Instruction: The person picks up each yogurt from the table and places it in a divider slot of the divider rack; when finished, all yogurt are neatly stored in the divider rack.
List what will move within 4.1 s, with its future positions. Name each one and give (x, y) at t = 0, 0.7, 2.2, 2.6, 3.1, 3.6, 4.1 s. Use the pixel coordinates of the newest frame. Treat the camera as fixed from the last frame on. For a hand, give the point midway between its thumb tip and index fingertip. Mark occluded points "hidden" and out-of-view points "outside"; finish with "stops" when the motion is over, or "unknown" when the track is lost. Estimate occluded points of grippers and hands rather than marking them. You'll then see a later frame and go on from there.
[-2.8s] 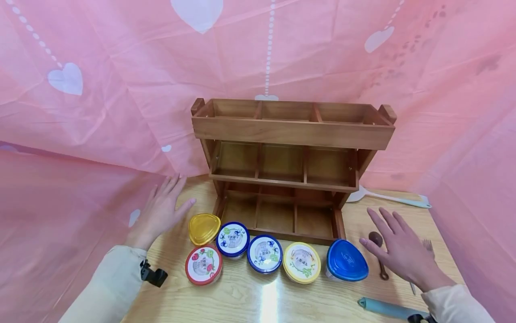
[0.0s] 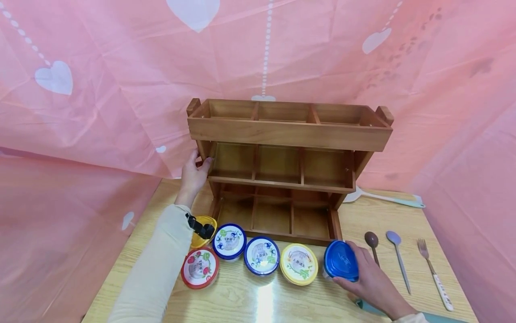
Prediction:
yogurt cup with blue triangular lid: (341, 261) (341, 261) (342, 225) (333, 216) (323, 212) (317, 212) (314, 213)
right hand: (347, 260) (347, 260) (351, 222) (343, 214) (333, 209) (327, 209) (324, 209)

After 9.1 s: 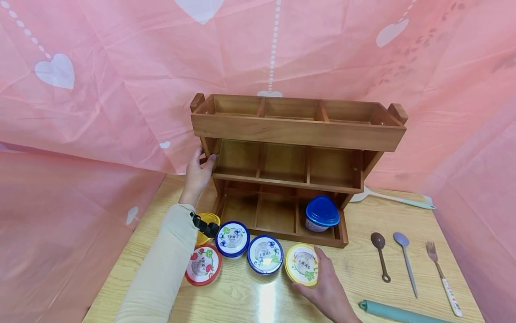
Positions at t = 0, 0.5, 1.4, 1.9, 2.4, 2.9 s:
round yogurt cup with yellow-rimmed lid: (303, 265) (310, 261) (308, 241) (301, 227) (294, 217) (289, 211)
right hand: (312, 266) (321, 262) (318, 242) (312, 228) (303, 218) (299, 212)

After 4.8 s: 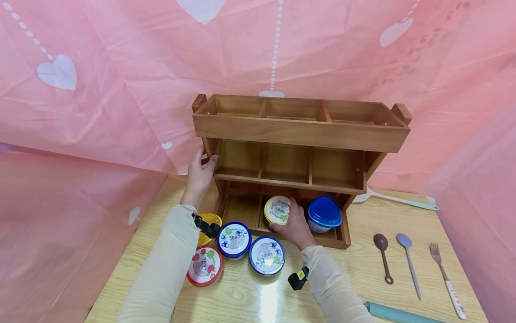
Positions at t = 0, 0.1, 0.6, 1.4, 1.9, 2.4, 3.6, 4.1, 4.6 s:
right hand: (289, 212) (289, 211) (290, 211) (292, 220) (296, 234) (295, 251) (282, 260) stops

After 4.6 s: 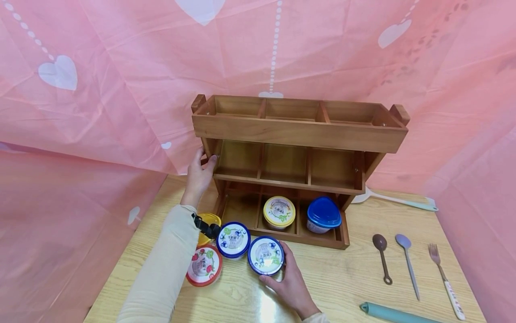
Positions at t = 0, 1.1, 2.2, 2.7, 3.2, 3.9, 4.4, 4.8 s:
round yogurt cup with blue-rimmed lid: (266, 257) (269, 239) (247, 207) (242, 203) stops
right hand: (278, 259) (281, 242) (260, 210) (254, 206) (252, 202) stops

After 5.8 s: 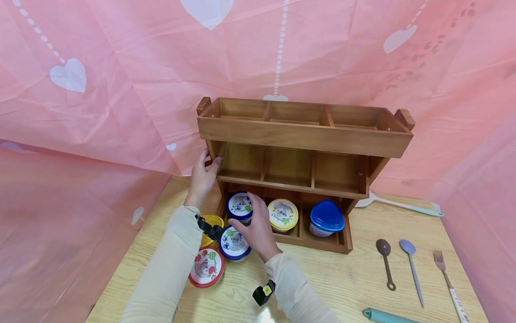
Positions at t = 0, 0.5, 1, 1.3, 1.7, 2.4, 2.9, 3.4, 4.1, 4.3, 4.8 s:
round yogurt cup with blue-rimmed lid: (235, 242) (235, 242) (235, 242) (235, 242) (235, 242) (235, 242) (235, 242) (236, 241) (242, 245) (247, 245) (263, 231)
right hand: (247, 206) (250, 217) (256, 230) (259, 235) (257, 241) (252, 242) (249, 244) (248, 244) (255, 247) (259, 248) (276, 235)

